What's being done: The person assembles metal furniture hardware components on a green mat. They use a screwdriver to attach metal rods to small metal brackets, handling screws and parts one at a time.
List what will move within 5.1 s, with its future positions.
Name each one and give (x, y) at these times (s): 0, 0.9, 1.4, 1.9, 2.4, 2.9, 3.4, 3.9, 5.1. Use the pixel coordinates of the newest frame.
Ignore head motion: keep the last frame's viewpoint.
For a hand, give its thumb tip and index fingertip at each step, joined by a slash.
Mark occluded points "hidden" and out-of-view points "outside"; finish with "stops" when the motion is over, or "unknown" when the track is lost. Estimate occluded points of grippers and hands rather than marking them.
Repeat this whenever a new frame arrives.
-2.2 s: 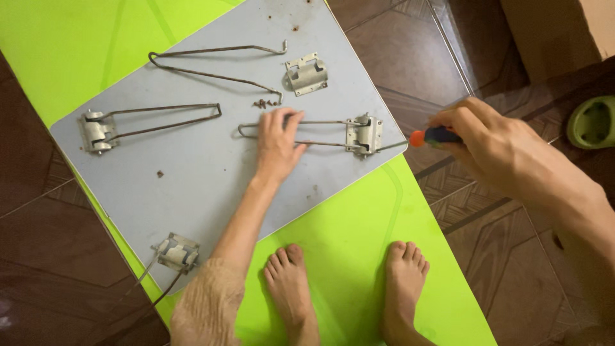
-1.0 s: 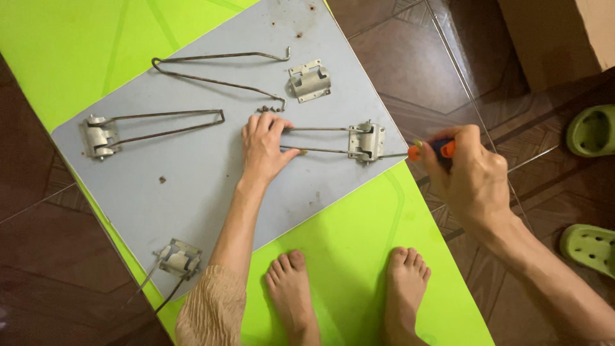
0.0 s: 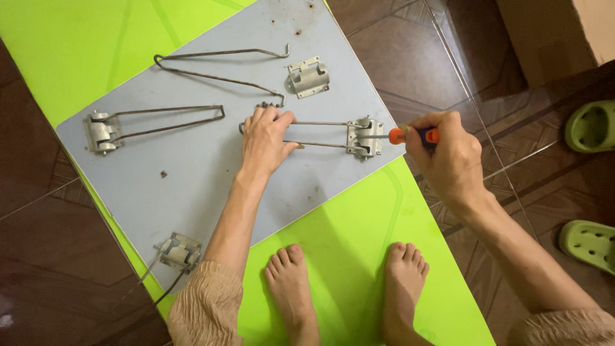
orange and blue screwdriver: (399, 136) (587, 98) (416, 102) (366, 153) (371, 155) (389, 153) (433, 162) (434, 168) (390, 110)
hinged metal wire leg: (300, 134) (447, 138) (400, 160) stops
small dark screw: (163, 174) (163, 174) (163, 174) (163, 174) (159, 169) (257, 152) (282, 163) (289, 170) hidden
left hand: (298, 146)/(294, 121) (421, 140)/(424, 128) (265, 147)/(260, 141) (174, 171)/(159, 173) (166, 168)/(160, 173) (248, 155)/(246, 152) (282, 163)/(279, 162) (284, 169)/(288, 161) (365, 124)/(374, 106)
right hand: (409, 131)/(429, 124) (423, 246)/(424, 236) (467, 124)/(487, 117) (403, 144)/(423, 141) (411, 145)/(429, 145) (450, 143)/(461, 141) (517, 164)/(495, 161) (518, 170)/(500, 165) (396, 95)/(421, 88)

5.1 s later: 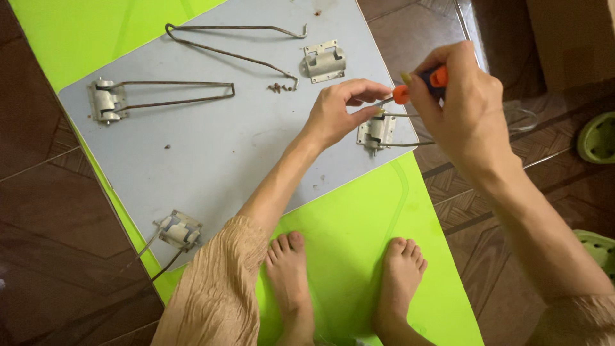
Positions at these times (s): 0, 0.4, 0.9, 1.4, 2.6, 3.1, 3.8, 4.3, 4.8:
orange and blue screwdriver: (404, 93) (398, 93) (396, 91) (391, 90) (394, 84) (398, 86) (391, 89) (387, 101) (389, 89)
left hand: (376, 110)/(386, 91) (380, 104)/(386, 95) (380, 103)/(385, 93) (382, 104)/(376, 99) (394, 99)/(391, 81) (399, 108)/(392, 94) (397, 108)/(400, 89) (390, 118)/(396, 98) (394, 109)/(378, 97)
right hand: (412, 78)/(437, 72) (403, 75)/(426, 69) (399, 74)/(421, 66) (410, 92)/(408, 63) (406, 92)/(411, 66) (396, 90)/(424, 76) (410, 89)/(416, 75) (400, 113)/(403, 84) (379, 102)/(400, 72)

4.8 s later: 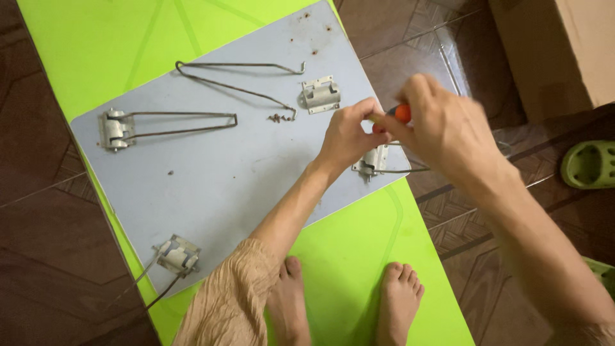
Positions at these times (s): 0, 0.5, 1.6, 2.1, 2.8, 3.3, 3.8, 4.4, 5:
orange and blue screwdriver: (390, 117) (393, 128) (385, 119) (388, 123) (403, 116) (389, 131) (381, 125) (373, 148) (399, 142)
small dark screw: (170, 172) (170, 172) (170, 172) (170, 172) (170, 172) (170, 172) (170, 172) (228, 152) (265, 159)
left hand: (394, 135)/(379, 124) (398, 141)/(384, 122) (396, 135)/(383, 123) (392, 133)/(387, 126) (395, 133)/(397, 121) (346, 142)/(340, 121) (181, 175)/(166, 169) (225, 156)/(223, 151) (269, 162)/(271, 156)
right hand: (381, 130)/(400, 102) (399, 110)/(438, 117) (393, 124)/(395, 105) (392, 107)/(420, 105) (393, 113)/(421, 110) (396, 123)/(420, 124) (432, 97)/(435, 107) (421, 124)/(405, 142) (466, 120)/(441, 140)

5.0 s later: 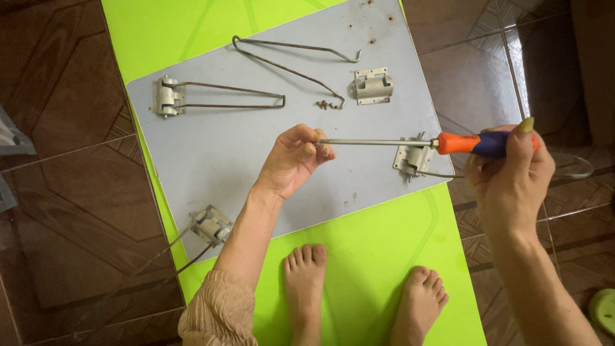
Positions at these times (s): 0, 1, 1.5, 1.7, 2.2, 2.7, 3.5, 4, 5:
orange and blue screwdriver: (447, 143) (465, 164) (451, 147) (442, 143) (437, 138) (434, 135) (437, 133) (438, 148) (432, 137)
small dark screw: (316, 142) (336, 142) hidden hidden hidden hidden hidden hidden hidden
left hand: (310, 147)/(313, 141) (333, 156)/(338, 131) (437, 168)/(445, 139) (436, 156)/(446, 138) (428, 151)/(431, 141) (431, 149)/(431, 135) (435, 153)/(425, 133) (443, 165)/(440, 135) (429, 159)/(432, 139)
right hand: (528, 129)/(493, 147) (526, 173)/(549, 162) (463, 128)/(492, 129) (450, 128)/(476, 126) (438, 124)/(462, 122) (430, 122)/(459, 119) (427, 131)/(467, 132) (437, 134)/(477, 140) (454, 152)/(444, 120)

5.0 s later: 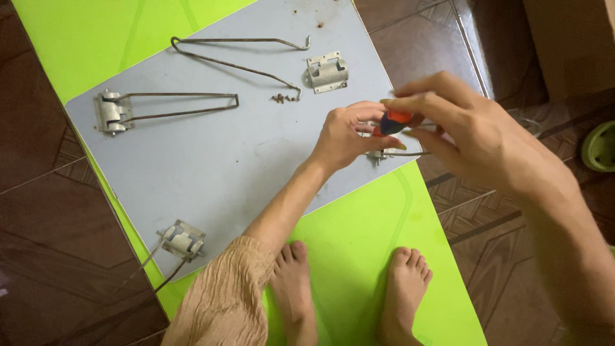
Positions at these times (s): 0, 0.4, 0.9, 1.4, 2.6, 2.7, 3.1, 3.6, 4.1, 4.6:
orange and blue screwdriver: (387, 125) (394, 128) (404, 128) (395, 122) (396, 126) (398, 125) (406, 128) (396, 129) (401, 127) (392, 134)
left hand: (395, 145)/(395, 124) (401, 140)/(389, 123) (404, 151)/(403, 124) (398, 143)/(396, 129) (403, 138)/(388, 127) (401, 141)/(391, 129) (399, 148)/(403, 135) (395, 139)/(390, 124) (396, 145)/(391, 126) (390, 146)/(383, 133)
right hand: (411, 138)/(397, 106) (399, 115)/(433, 111) (394, 135)/(425, 119) (405, 131)/(410, 110) (391, 112)/(427, 110) (396, 124)/(426, 108) (404, 136)/(424, 123) (407, 140)/(400, 111) (390, 128)/(428, 123) (404, 147)/(407, 125)

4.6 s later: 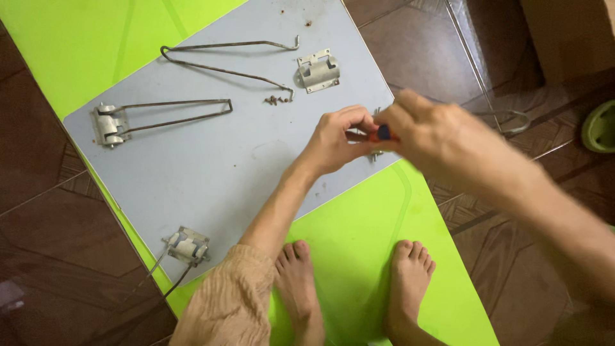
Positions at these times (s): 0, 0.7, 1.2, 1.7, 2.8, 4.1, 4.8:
orange and blue screwdriver: (380, 134) (380, 135) outside outside (374, 17) (414, 152) (356, 182)
gray tabletop board: (235, 136) (235, 136) (235, 136) (229, 154) (249, 120) (225, 89) (226, 87)
left hand: (380, 145)/(372, 133) (357, 148)/(351, 129) (313, 206)/(326, 212) (299, 221)/(321, 227) (282, 213)/(282, 213) (161, 135)/(154, 158) (161, 130)/(130, 140)
right hand: (391, 147)/(393, 124) (387, 138)/(401, 118) (400, 262)/(403, 255) outside (375, 25)/outside (369, 132)/(378, 130) (355, 187)/(360, 176)

